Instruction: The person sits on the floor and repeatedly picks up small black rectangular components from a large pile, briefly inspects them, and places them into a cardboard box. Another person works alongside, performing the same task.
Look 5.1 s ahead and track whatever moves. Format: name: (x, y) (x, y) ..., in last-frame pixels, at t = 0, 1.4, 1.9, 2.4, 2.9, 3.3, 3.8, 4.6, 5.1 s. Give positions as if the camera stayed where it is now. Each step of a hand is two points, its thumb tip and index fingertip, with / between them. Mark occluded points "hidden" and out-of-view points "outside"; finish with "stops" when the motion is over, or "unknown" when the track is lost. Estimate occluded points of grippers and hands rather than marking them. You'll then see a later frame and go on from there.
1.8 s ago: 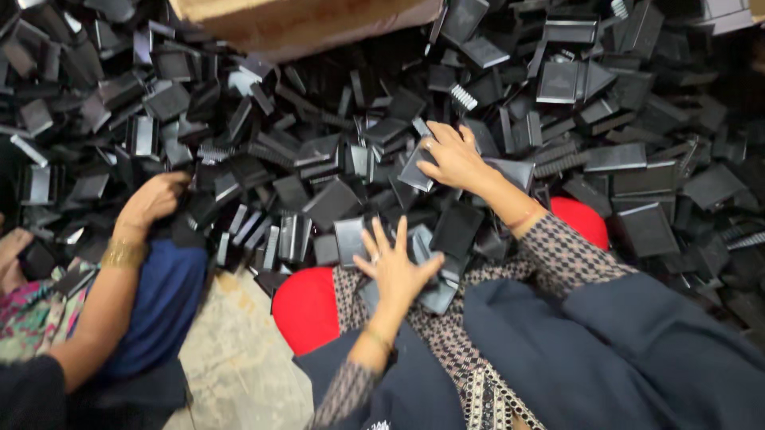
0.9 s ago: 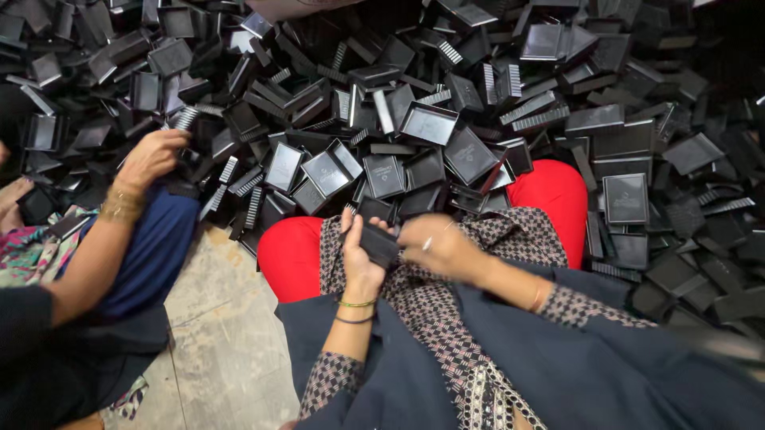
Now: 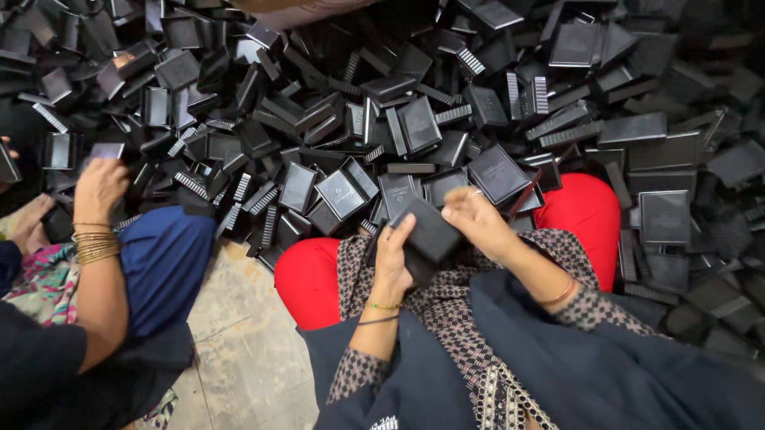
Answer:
black plastic case: (428, 232) (404, 228) (436, 135) hidden hidden hidden hidden hidden hidden
black plastic case: hidden hidden hidden (325, 175) (333, 243) (369, 265) (410, 214) (401, 217) (397, 229)
left hand: (408, 219)/(414, 209) (359, 209)/(393, 197) (304, 185)/(302, 173) (341, 169)/(301, 160) (318, 235)/(312, 215) (353, 231)/(357, 227) (399, 211)/(407, 189) (354, 198)/(385, 178) (348, 209)/(381, 220)
right hand: (445, 215)/(448, 195) (422, 261)/(414, 222) (439, 150)/(434, 127) (348, 217)/(348, 178) (431, 184)/(433, 156) (389, 176)/(376, 160) (419, 242)/(419, 203) (413, 236)/(410, 205) (418, 250)/(413, 226)

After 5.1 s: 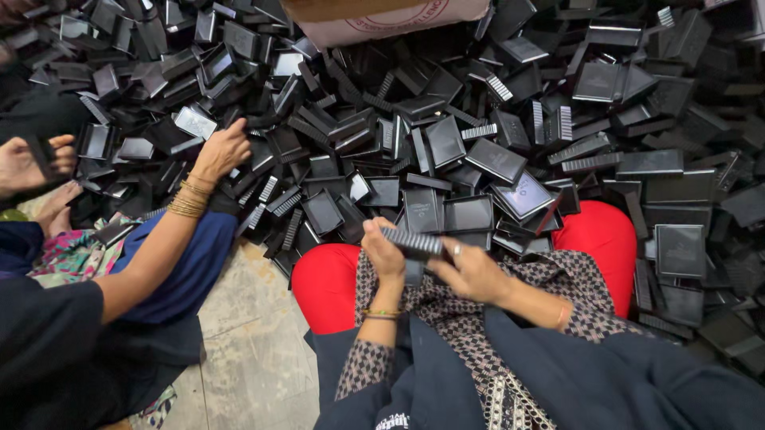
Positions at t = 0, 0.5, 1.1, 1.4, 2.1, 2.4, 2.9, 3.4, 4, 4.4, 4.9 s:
black plastic case: hidden hidden (402, 238) (377, 275) (416, 211) (411, 223) (413, 241) hidden hidden hidden hidden
black plastic case: hidden hidden hidden hidden hidden hidden hidden hidden (454, 188) (399, 223) (445, 186)
left hand: (367, 219)/(396, 233) (348, 228)/(367, 219) (406, 244)/(400, 203) (352, 253)/(358, 244) (398, 200)/(407, 196) (364, 209)/(394, 193) (375, 214)/(393, 213) (378, 212)/(393, 207) (439, 208)/(442, 179) (355, 196)/(380, 201) (422, 176)/(435, 181)
right hand: (432, 265)/(429, 241) (428, 29)/(431, 12) (408, 233)/(405, 220) (384, 210)/(387, 195) (422, 239)/(430, 194) (419, 241)/(414, 211) (433, 260)/(429, 229) (431, 22)/(445, 5) (471, 209)/(471, 202) (491, 153)/(497, 139) (467, 197)/(458, 166)

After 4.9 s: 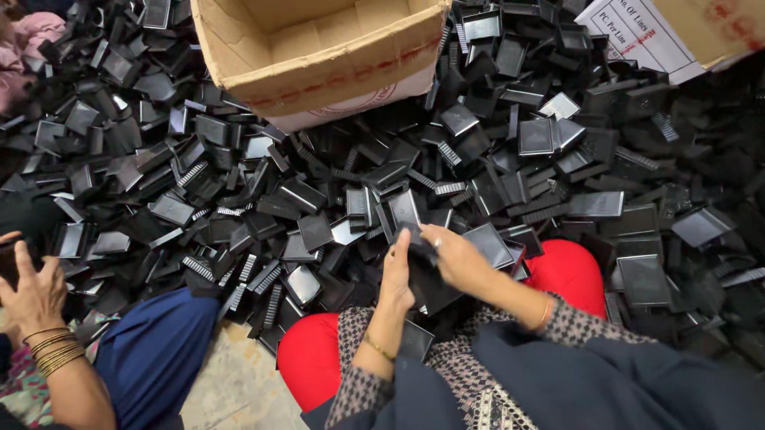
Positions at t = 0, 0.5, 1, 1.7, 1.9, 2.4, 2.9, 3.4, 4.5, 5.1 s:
black plastic case: (418, 247) (406, 248) (404, 263) (282, 38) stops
black plastic case: hidden hidden hidden hidden (396, 235) (383, 284) (410, 233) (385, 268) (386, 23) hidden
black plastic case: hidden hidden hidden hidden hidden hidden hidden hidden (376, 248) (396, 285)
left hand: (398, 233)/(411, 237) (360, 233)/(386, 218) (364, 236)/(386, 250) (361, 262)/(371, 258) (400, 242)/(382, 236) (374, 257)/(368, 249) (385, 231)/(400, 225) (343, 246)/(379, 236) (371, 254)/(360, 247) (372, 253)/(382, 251)
right hand: (443, 249)/(429, 222) (414, 275)/(409, 243) (423, 287)/(417, 260) (405, 223)/(423, 204) (408, 255)/(414, 237) (438, 203)/(436, 186) (419, 260)/(422, 219) (409, 292)/(404, 256) (390, 269)/(396, 266) (427, 222)/(425, 208)

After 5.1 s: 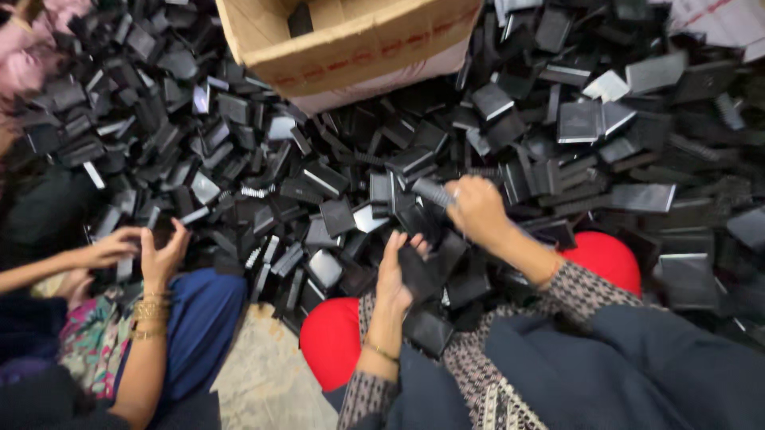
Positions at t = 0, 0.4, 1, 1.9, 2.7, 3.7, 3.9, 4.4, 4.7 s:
black plastic case: (416, 270) (430, 230) (426, 240) hidden hidden hidden hidden hidden hidden
black plastic case: hidden hidden hidden hidden (423, 193) (415, 235) (399, 224) (402, 174) hidden
left hand: (393, 237)/(403, 235) (384, 219)/(412, 205) (374, 219)/(405, 202) (272, 292)/(286, 283) (387, 220)/(372, 214) (371, 231)/(390, 201) (396, 229)/(388, 200) (365, 235)/(354, 214) (338, 264)/(339, 257)
right hand: (451, 208)/(449, 193) (439, 250)/(439, 225) (435, 265)/(432, 236) unknown

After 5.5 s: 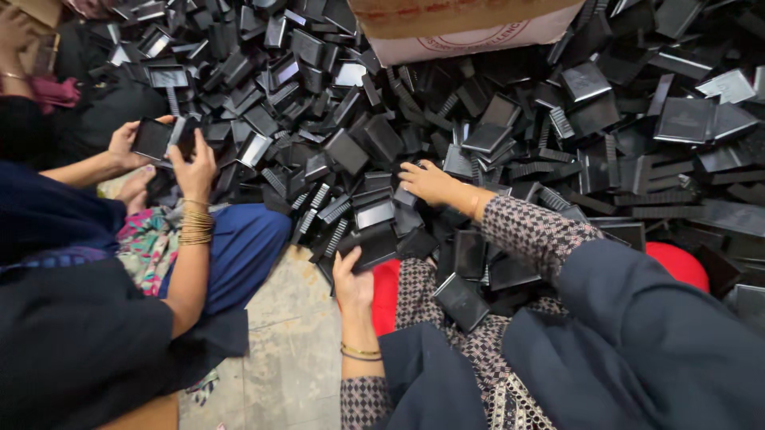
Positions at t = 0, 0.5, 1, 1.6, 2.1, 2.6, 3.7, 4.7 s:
black plastic case: (369, 247) (452, 226) (451, 224) (456, 230) hidden hidden hidden hidden
black plastic case: hidden hidden hidden hidden hidden (404, 208) (455, 216) hidden
left hand: (355, 247)/(346, 233) (421, 212)/(433, 205) (406, 216)/(436, 202) (420, 205)/(438, 210) (368, 213)/(385, 199) (413, 216)/(418, 215) (425, 190)/(446, 184) (382, 206)/(407, 202)
right hand: (413, 193)/(395, 182) (460, 244)/(470, 223) (460, 237)/(460, 212) (468, 259)/(471, 230) (516, 5)/outside (500, 136)/(502, 135) (454, 219)/(456, 192) unknown

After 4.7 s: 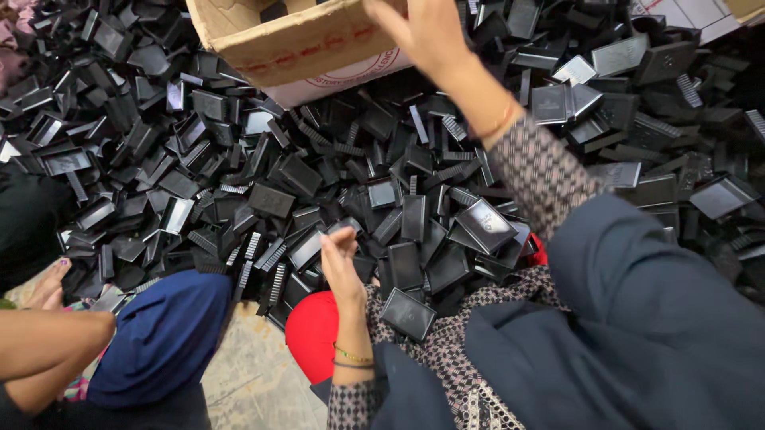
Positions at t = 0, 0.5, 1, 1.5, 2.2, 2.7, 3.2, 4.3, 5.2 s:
black plastic case: hidden (381, 246) (392, 248) (393, 235) (386, 232) hidden hidden hidden hidden
black plastic case: hidden hidden hidden hidden hidden hidden (379, 255) (393, 222) (399, 240)
left hand: (321, 240)/(346, 231) (361, 224)/(383, 220) (359, 228)/(388, 226) (341, 225)/(372, 203) (382, 222)/(367, 196) (356, 244)/(356, 239) (367, 250)/(385, 227) (342, 219)/(369, 199) (352, 221)/(379, 216)

